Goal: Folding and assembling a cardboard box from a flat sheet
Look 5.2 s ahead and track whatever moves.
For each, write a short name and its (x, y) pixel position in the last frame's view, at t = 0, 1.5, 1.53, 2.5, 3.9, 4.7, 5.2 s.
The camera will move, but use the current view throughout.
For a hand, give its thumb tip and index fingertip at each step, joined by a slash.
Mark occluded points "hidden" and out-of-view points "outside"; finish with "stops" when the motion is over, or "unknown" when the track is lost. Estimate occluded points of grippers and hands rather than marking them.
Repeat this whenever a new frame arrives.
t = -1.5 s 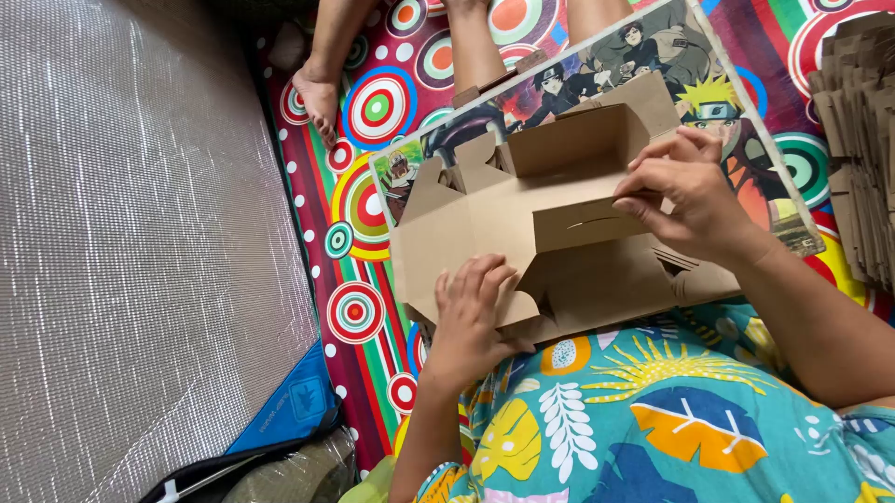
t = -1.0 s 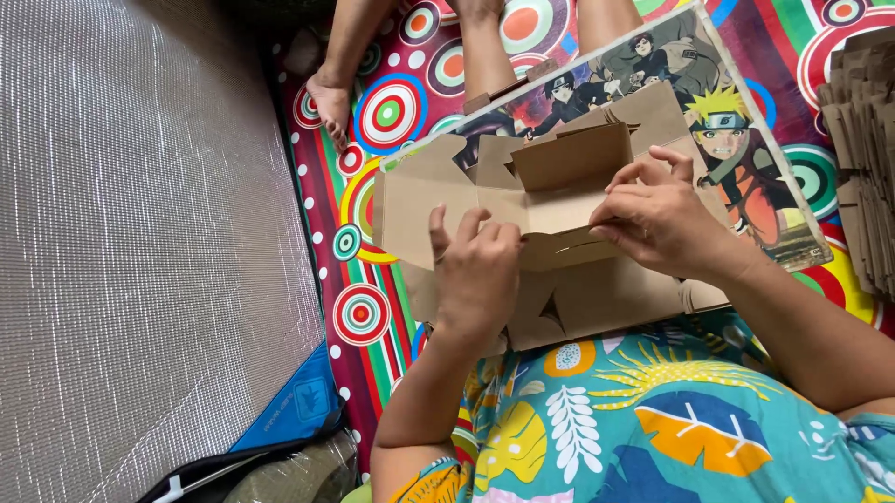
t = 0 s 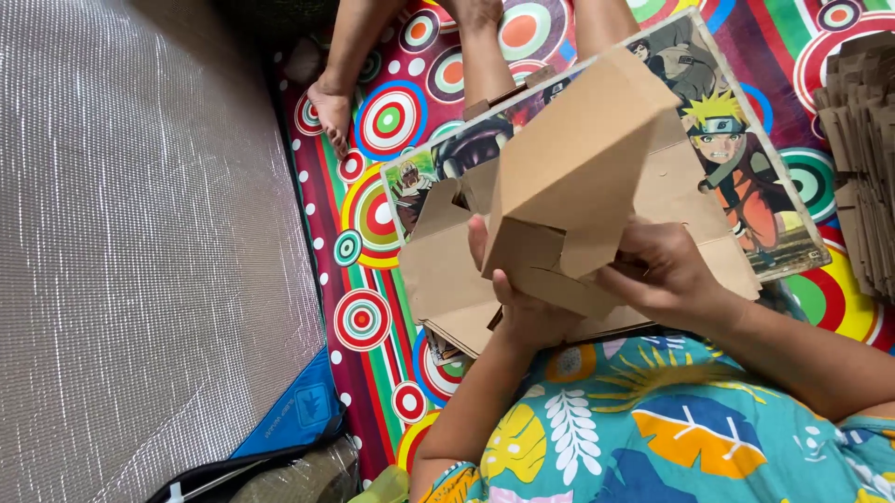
brown cardboard box blank: (573, 189) (544, 223) (542, 223) (547, 232) (582, 216) (561, 202) (541, 259)
left hand: (591, 290)/(508, 275) (528, 250)/(444, 203) (530, 251)/(446, 203) (521, 262)/(465, 199) (572, 285)/(521, 191) (558, 252)/(532, 197) (554, 319)/(490, 229)
right hand: (595, 268)/(576, 248) (600, 254)/(609, 251) (600, 253)/(611, 250) (607, 316)/(605, 228) (631, 175)/(627, 130) (618, 161)/(606, 138) (616, 266)/(586, 227)

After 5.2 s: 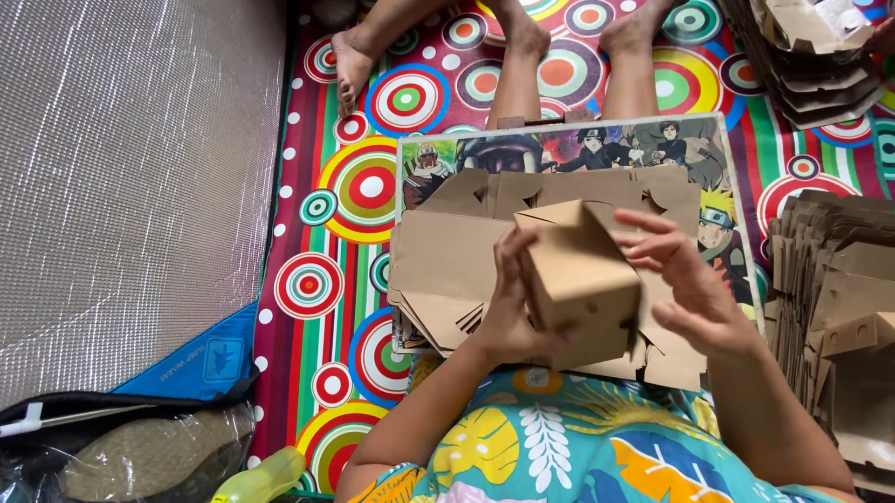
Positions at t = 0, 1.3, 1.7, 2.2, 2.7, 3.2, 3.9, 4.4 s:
brown cardboard box blank: (578, 279) (586, 276) (575, 250) (592, 253) (602, 244) (591, 243) (585, 267) (588, 270)
left hand: (571, 338)/(536, 236) (581, 346)/(558, 244) (529, 228)/(554, 222) (535, 219)/(565, 224) (535, 211)/(567, 229) (536, 207)/(569, 227) (583, 320)/(555, 223) (575, 296)/(550, 221)
right hand: (656, 305)/(632, 263) (654, 326)/(593, 265) (648, 384)/(613, 308) (649, 280)/(663, 285) (667, 256)/(680, 261) (633, 279)/(648, 275) (656, 316)/(628, 239) (638, 275)/(634, 225)

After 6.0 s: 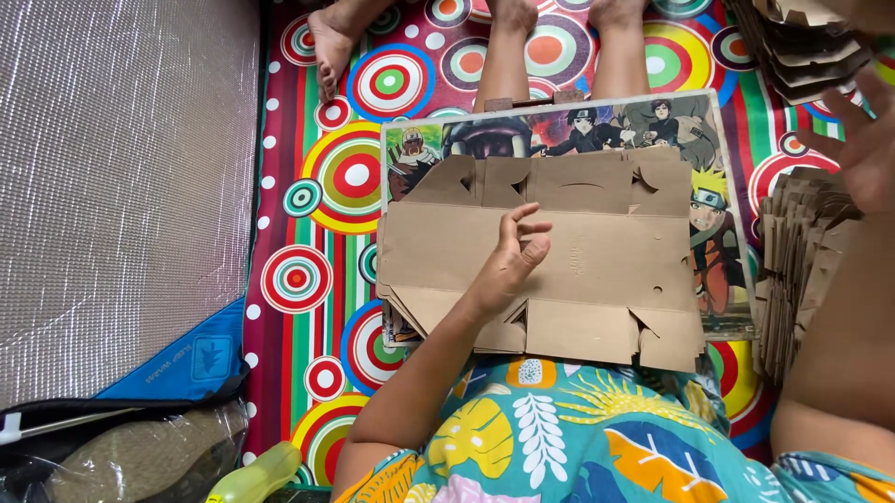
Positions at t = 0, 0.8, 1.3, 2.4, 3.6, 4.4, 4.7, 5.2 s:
brown cardboard box blank: (552, 258) (559, 256) (553, 260) (553, 267) (554, 267) (555, 254) (552, 233) (554, 225)
left hand: (542, 241)/(537, 207) (563, 201)/(557, 162) (572, 200)/(567, 198) (583, 211)/(580, 205) (579, 218)/(567, 210) (541, 399)/(598, 304) (545, 251)/(537, 264) (560, 319)/(560, 246)
right hand: outside/(876, 65) (655, 207)/(659, 198) (686, 179)/(695, 174) (683, 184)/(688, 185) (631, 207)/(614, 204) (676, 303)/(675, 299) (673, 237)/(674, 233) (617, 255)/(622, 259)

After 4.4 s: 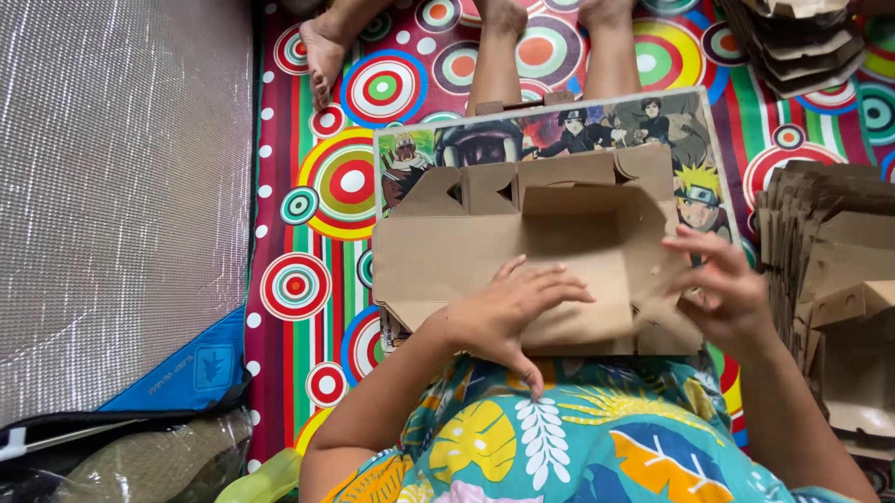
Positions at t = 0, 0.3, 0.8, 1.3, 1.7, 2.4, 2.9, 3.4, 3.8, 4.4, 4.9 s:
brown cardboard box blank: (545, 254) (540, 233) (542, 225) (528, 215) (544, 196) (608, 214) (570, 218) (567, 216) (562, 221) (543, 228) (565, 234)
left hand: (536, 400)/(591, 303) (537, 252)/(529, 265) (553, 319)/(551, 246) (485, 230)/(487, 247) (542, 239)/(532, 230) (615, 330)/(531, 247) (444, 217)/(497, 200) (458, 207)/(505, 206) (495, 231)/(506, 220) (526, 258)/(460, 197) (558, 286)/(501, 195)
right hand: (669, 299)/(668, 295) (663, 233)/(665, 229) (609, 253)/(614, 257) (591, 236)/(598, 233) (580, 234)/(587, 233) (603, 262)/(597, 254) (628, 286)/(630, 228) (637, 266)/(617, 269) (605, 260)/(616, 254) (607, 262)/(614, 258) (603, 280)/(621, 274)

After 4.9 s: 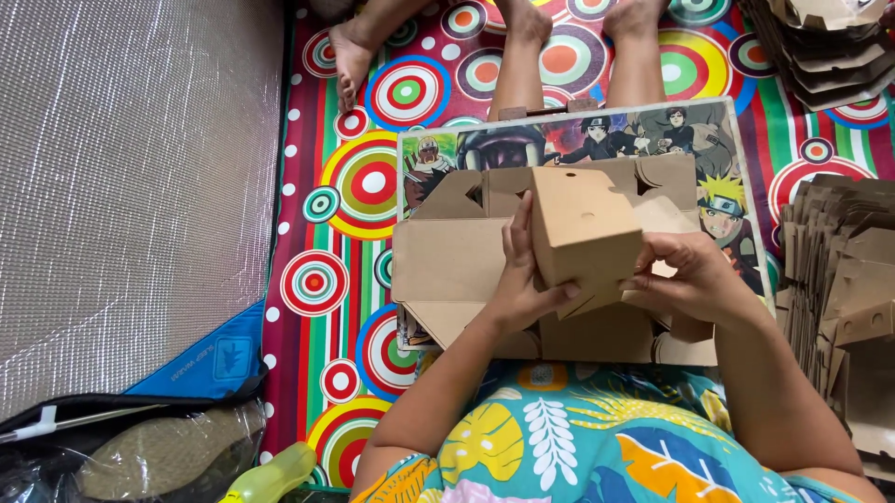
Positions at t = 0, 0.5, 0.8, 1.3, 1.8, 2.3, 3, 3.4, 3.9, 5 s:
brown cardboard box blank: (587, 238) (576, 234) (590, 240) (607, 237) (600, 294) (607, 270) (609, 279) (607, 280) (601, 276) (587, 261)
left hand: (580, 288)/(525, 196) (537, 244)/(497, 190) (565, 255)/(518, 192) (602, 308)/(527, 205) (594, 324)/(565, 247) (615, 341)/(579, 256) (602, 353)/(574, 272) (606, 356)/(574, 274) (604, 343)/(553, 252) (576, 298)/(547, 220)
right hand: (624, 285)/(642, 279) (691, 280)/(680, 268) (655, 253)/(677, 257) (647, 296)/(697, 237) (662, 292)/(639, 218) (659, 249)/(623, 252) (645, 289)/(622, 264) (651, 284)/(621, 271) (718, 325)/(626, 265) (648, 270)/(618, 227)

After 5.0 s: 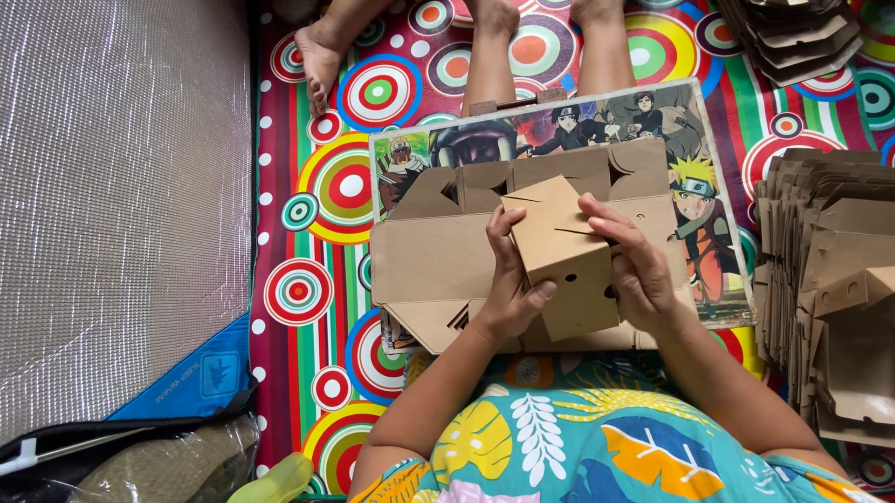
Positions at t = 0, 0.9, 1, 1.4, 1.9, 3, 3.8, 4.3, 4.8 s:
brown cardboard box blank: (562, 256) (550, 263) (556, 256) (603, 332) hidden hidden hidden hidden hidden
brown cardboard box blank: (482, 251) (482, 251) (482, 251) (482, 251) (482, 251) (512, 274) (517, 270) (516, 254) (520, 238)
left hand: (554, 294)/(521, 217) (508, 232)/(522, 196) (507, 232)/(541, 211) (583, 270)/(617, 265) (566, 210)/(554, 169) (564, 219)/(566, 201) (547, 202)/(554, 187) (564, 372)/(591, 282) (546, 252)/(545, 252)
right hand: (620, 261)/(589, 221) (602, 294)/(576, 224) (630, 289)/(607, 213) (662, 361)/(605, 252) outside/(823, 172) (605, 208)/(584, 205) (594, 225)/(586, 151) (652, 263)/(656, 259) (691, 218)/(692, 220)

